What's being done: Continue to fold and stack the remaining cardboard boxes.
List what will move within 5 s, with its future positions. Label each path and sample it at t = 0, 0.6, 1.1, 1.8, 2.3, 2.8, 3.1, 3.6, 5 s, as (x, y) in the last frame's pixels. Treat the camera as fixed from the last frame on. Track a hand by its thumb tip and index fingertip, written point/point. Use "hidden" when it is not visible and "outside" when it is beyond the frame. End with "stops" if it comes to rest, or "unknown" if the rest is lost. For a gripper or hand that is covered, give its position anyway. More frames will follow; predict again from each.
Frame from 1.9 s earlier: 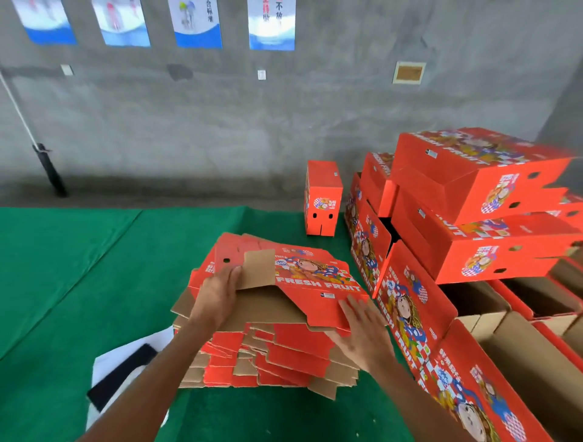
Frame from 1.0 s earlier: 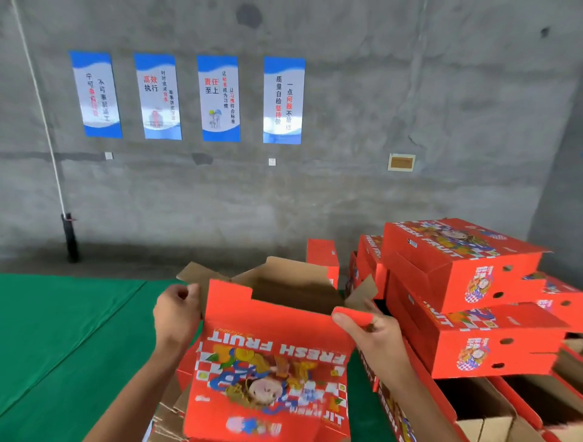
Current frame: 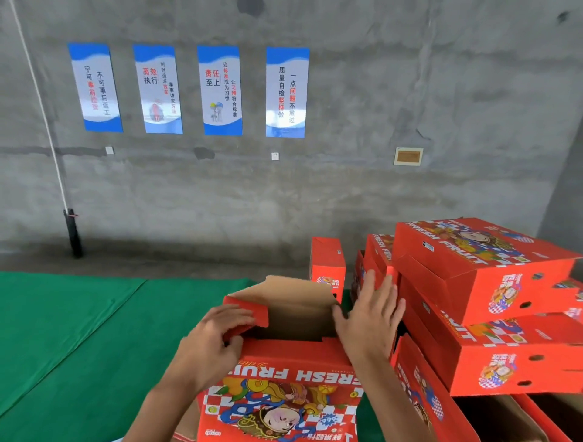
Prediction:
red fresh fruit cardboard box: (282, 369) (279, 363) (277, 370) (276, 381) (275, 385) (274, 385) (278, 385) (273, 387) outside
left hand: (239, 335)/(257, 318) (245, 313)/(251, 265) (241, 306)/(254, 301) (269, 304)/(247, 283) (290, 340)/(296, 302) (311, 342)/(298, 299) (326, 334)/(321, 295) (315, 312)/(319, 285) outside
right hand: (332, 302)/(371, 270) (327, 320)/(327, 299) (324, 309)/(321, 311) (354, 311)/(334, 349) (336, 369)/(341, 409) (336, 386)/(340, 408) (339, 395)/(343, 412) (336, 393)/(340, 415) outside

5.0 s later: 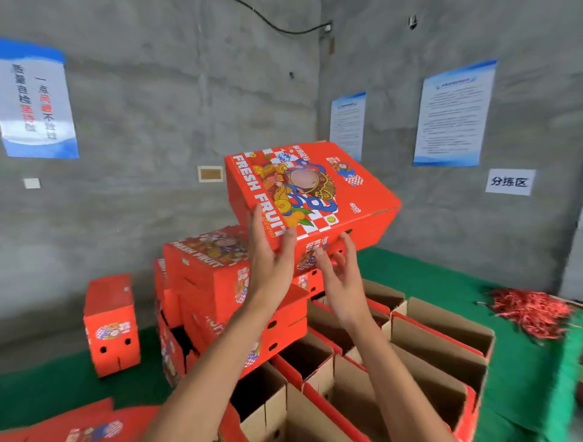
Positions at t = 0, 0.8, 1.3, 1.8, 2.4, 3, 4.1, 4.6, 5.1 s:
red fresh fruit cardboard box: (310, 200) (240, 216) (226, 221) stops
red fresh fruit cardboard box: (87, 426) (87, 426) (87, 426) outside outside outside outside outside outside
left hand: (290, 228)/(261, 203) (224, 234)/(195, 203) (92, 377)/(85, 353) outside outside outside outside outside outside
right hand: (319, 249)/(334, 232) (253, 231)/(254, 218) (158, 339)/(153, 337) outside outside (108, 406)/(105, 381) (109, 365)/(69, 391) outside/(65, 358) (33, 415)/(25, 417)

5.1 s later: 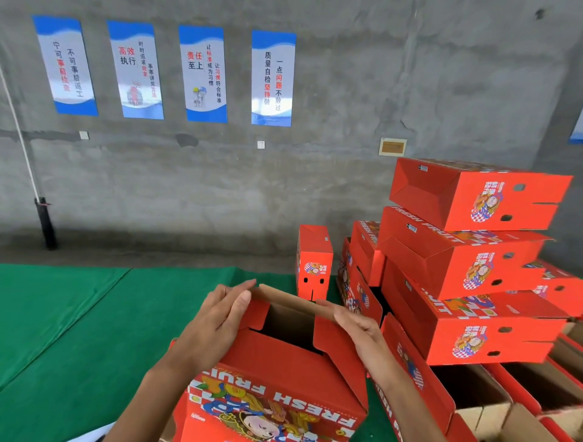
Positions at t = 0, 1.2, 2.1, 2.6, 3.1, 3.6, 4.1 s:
red fresh fruit cardboard box: (278, 369) (267, 385) (482, 111) (522, 122) (496, 137) stops
red fresh fruit cardboard box: (270, 379) (270, 379) (270, 379) (270, 379) (270, 379) (270, 379) (261, 420)
left hand: (245, 294)/(255, 277) (262, 295)/(234, 279) (479, 137)/(428, 97) (501, 129)/(461, 100) (454, 168)/(446, 148) (264, 358)/(256, 341) (223, 417)/(199, 391)
right hand: (330, 313)/(317, 310) (347, 344)/(325, 402) (488, 142)/(530, 117) (525, 116)/(544, 103) (525, 141)/(530, 129) (334, 393)/(336, 392) outside

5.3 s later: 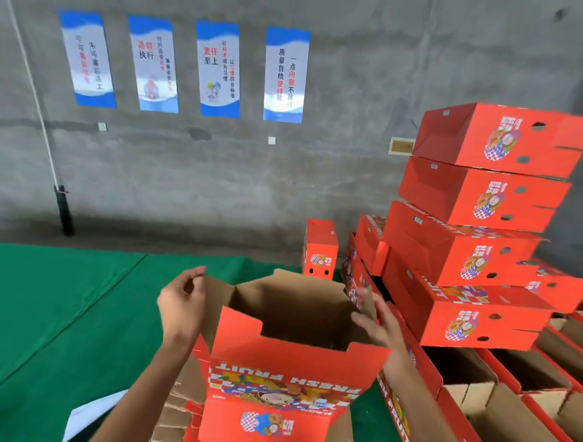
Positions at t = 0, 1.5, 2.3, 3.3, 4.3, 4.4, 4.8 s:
red fresh fruit cardboard box: (282, 355) (289, 343) (273, 353) (252, 370) (332, 201) (378, 181) outside
left hand: (197, 280)/(207, 270) (250, 302)/(247, 279) (239, 292)/(242, 276) (230, 300)/(203, 309) (264, 158)/(234, 151) (309, 151)/(280, 138) outside/(539, 193)
right hand: (352, 321)/(353, 299) (380, 281)/(355, 283) (332, 288)/(312, 288) (325, 328)/(310, 366) (428, 226)/(441, 200) (468, 224)/(499, 190) outside

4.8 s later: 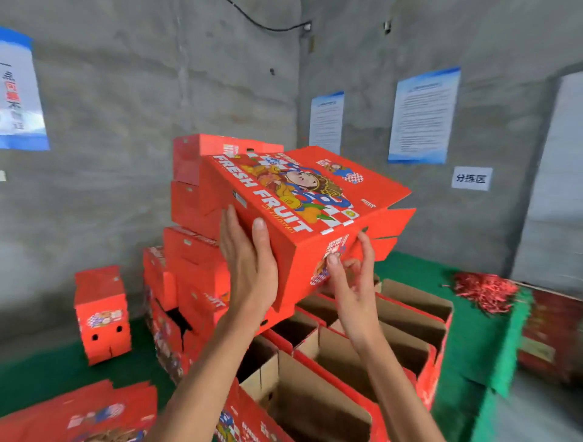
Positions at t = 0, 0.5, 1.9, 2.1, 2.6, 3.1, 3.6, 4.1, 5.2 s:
red fresh fruit cardboard box: (305, 214) (358, 262) (320, 285) stops
red fresh fruit cardboard box: (87, 417) (87, 417) (87, 417) (87, 417) outside outside outside outside outside
left hand: (256, 223)/(230, 206) (358, 271)/(326, 263) (273, 320)/(269, 310) (184, 370)/(179, 358) outside outside outside outside outside
right hand: (331, 256)/(361, 229) (385, 274)/(395, 265) (287, 311)/(290, 300) (195, 366)/(196, 351) outside outside outside (72, 322)/(78, 325) (101, 309)/(116, 285)

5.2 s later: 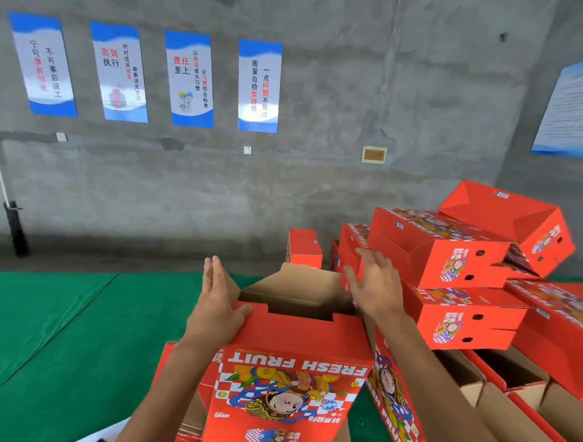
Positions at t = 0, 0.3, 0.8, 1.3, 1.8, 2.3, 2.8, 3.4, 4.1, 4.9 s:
red fresh fruit cardboard box: (287, 360) (295, 365) (293, 377) (297, 364) (300, 369) (298, 375) (297, 381) (300, 385) (526, 275) outside
left hand: (252, 302)/(215, 253) (245, 308)/(243, 258) (245, 320)/(259, 264) (245, 323)/(273, 273) (264, 324)/(268, 300) (260, 329)/(275, 298) (289, 341)/(269, 293) (283, 309)/(259, 293) (428, 222)/(397, 182) outside
right hand: (347, 267)/(356, 251) (369, 280)/(361, 280) (354, 318)/(337, 298) (341, 289)/(355, 321) (357, 304)/(341, 315) (355, 324)/(339, 325) (318, 349)/(329, 328) (366, 386)/(353, 430) outside outside

